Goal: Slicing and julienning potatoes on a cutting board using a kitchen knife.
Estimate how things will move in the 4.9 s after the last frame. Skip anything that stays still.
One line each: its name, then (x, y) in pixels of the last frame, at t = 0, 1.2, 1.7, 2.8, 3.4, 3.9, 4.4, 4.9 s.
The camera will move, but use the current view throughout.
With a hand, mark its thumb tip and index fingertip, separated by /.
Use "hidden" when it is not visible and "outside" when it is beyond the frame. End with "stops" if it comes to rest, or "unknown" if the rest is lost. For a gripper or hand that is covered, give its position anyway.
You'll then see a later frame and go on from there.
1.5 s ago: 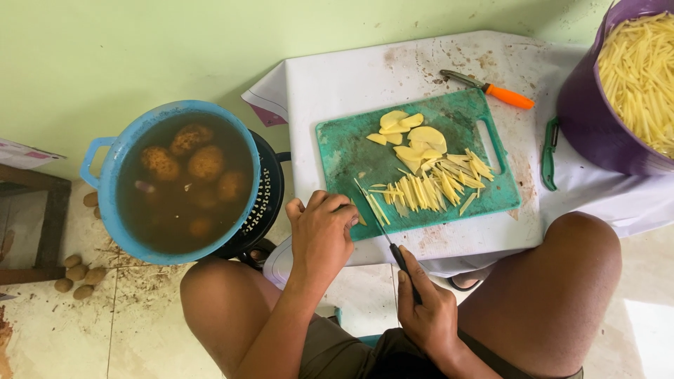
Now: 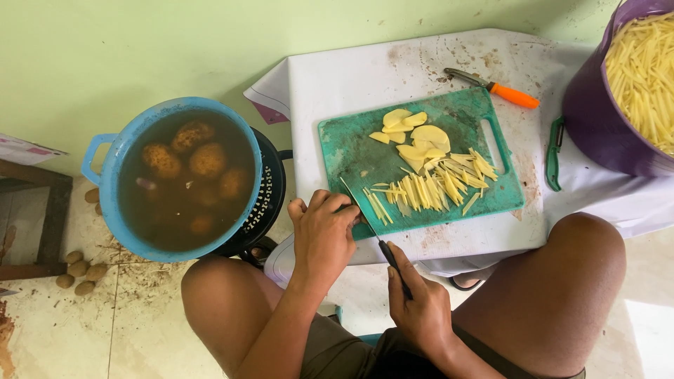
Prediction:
black-handled kitchen knife: (378, 238) (376, 240) (381, 241) (379, 251) (396, 233) (407, 232) (410, 232) (426, 217)
left hand: (339, 224)/(356, 218) (339, 224)/(355, 216) (339, 224)/(353, 223) (338, 226)/(353, 225) (352, 221)/(353, 205) (399, 240)/(384, 208) (420, 246)/(403, 200) (337, 203)/(338, 188)
right hand: (392, 274)/(393, 245) (389, 277)/(391, 248) (394, 279)/(396, 250) (393, 289)/(394, 260) (408, 269)/(410, 244) (417, 268)/(416, 246) (423, 269)/(420, 248) (447, 255)/(440, 228)

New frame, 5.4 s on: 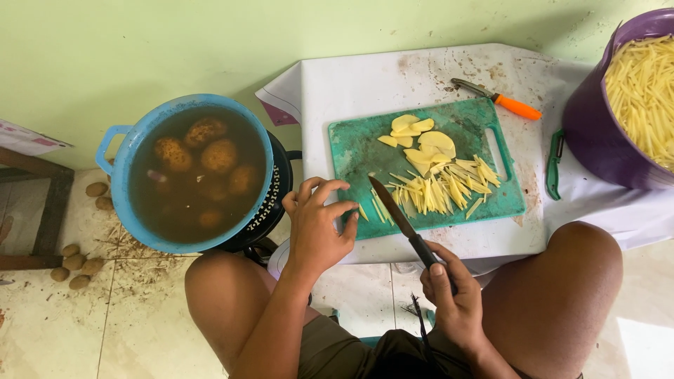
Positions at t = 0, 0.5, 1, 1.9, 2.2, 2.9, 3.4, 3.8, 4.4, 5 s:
black-handled kitchen knife: (410, 233) (386, 247) (381, 246) (399, 266) (407, 255) (448, 239) (453, 235) (452, 239) (449, 239) (441, 235)
small potato slice: (362, 212) (360, 212) (360, 213) (362, 212) (379, 208) hidden hidden hidden hidden hidden
rounded potato slice: (403, 122) (403, 122) (403, 122) (403, 122) (403, 122) (403, 122) (407, 122) (408, 124) (401, 120) (371, 172)
left hand: (354, 213)/(359, 212) (356, 217)/(356, 218) (355, 216)/(356, 220) (344, 214)/(350, 209) (338, 211)/(349, 199) (386, 155)/(385, 149) (388, 135)/(398, 130) (400, 132)/(413, 103) (392, 124)/(401, 113) (369, 169)/(366, 165)
right hand: (436, 267)/(424, 246) (405, 284)/(404, 256) (394, 282)/(395, 254) (418, 303)/(420, 278) (425, 288)/(424, 265) (469, 278)/(468, 254) (472, 274)/(471, 251) (470, 277)/(469, 253) (466, 275)/(464, 252) (465, 272)/(450, 250)

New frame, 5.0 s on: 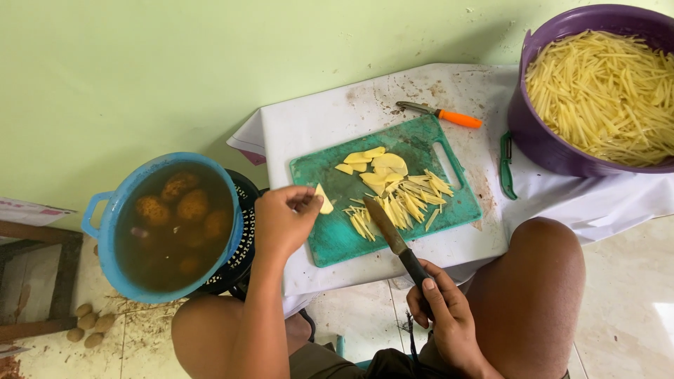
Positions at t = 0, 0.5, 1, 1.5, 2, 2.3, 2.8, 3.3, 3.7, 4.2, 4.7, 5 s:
black-handled kitchen knife: (401, 249) (373, 262) (360, 268) (361, 269) (360, 269) (358, 265) (358, 267) (363, 273) (360, 273) (362, 276) (360, 272) (354, 264)
rounded potato slice: (323, 200) (326, 237) (335, 243) stops
left hand: (321, 198)/(319, 194) (320, 235)/(319, 226) (325, 242)/(327, 240) (324, 248)/(331, 246) stops
right hand: (427, 282)/(413, 263) (396, 293)/(390, 275) (376, 302)/(374, 276) (378, 302)/(375, 273) (378, 302)/(375, 273) (373, 297)/(370, 268) (374, 297)/(371, 270) (378, 306)/(376, 277) (375, 306)/(374, 277) (376, 309)/(376, 279) (375, 306)/(374, 276) (369, 295)/(368, 268)

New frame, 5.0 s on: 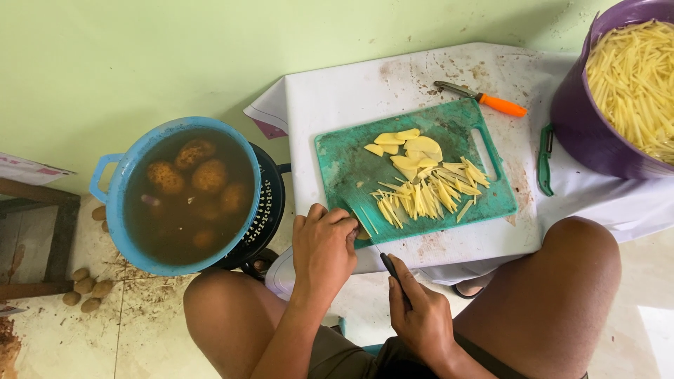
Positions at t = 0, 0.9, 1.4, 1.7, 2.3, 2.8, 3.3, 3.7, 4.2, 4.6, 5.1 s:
black-handled kitchen knife: (379, 251) (397, 253) (383, 260) (383, 259) (378, 255) (385, 257) (380, 260) (376, 254) (376, 254) (387, 255) (380, 259)
right hand: (393, 284)/(393, 256) (409, 287)/(409, 260) (398, 294)/(398, 265) (398, 296)/(398, 265) (391, 289)/(392, 260) (397, 290)/(400, 262) (393, 295)/(394, 265) (388, 287)/(390, 258) (391, 288)/(392, 259) (400, 291)/(401, 263) (394, 295)/(394, 264)

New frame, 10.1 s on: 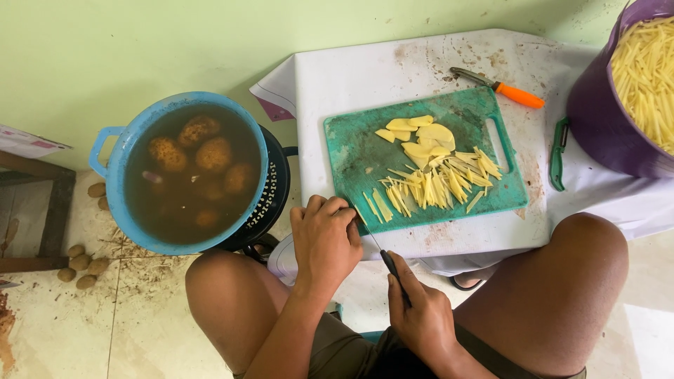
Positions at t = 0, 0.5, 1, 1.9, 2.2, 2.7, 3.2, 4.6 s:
black-handled kitchen knife: (379, 248) (380, 247) (399, 258) (416, 240) (459, 224) (467, 223) (455, 226) (393, 246)
narrow potato slice: (400, 124) (400, 124) (400, 124) (400, 124) (400, 124) (405, 122) (383, 142) (366, 205)
left hand: (350, 222)/(353, 217) (354, 219)/(354, 216) (354, 218)/(355, 217) (343, 191)/(348, 183) (387, 139)/(386, 129) (403, 133)/(404, 113) (379, 148)/(383, 144) (363, 211)/(362, 206)
right hand: (393, 283)/(393, 253) (395, 281)/(393, 253) (416, 294)/(415, 266) (432, 272)/(428, 246) (471, 261)/(470, 238) (479, 260)/(478, 236) (470, 262)/(465, 236) (407, 280)/(406, 249)

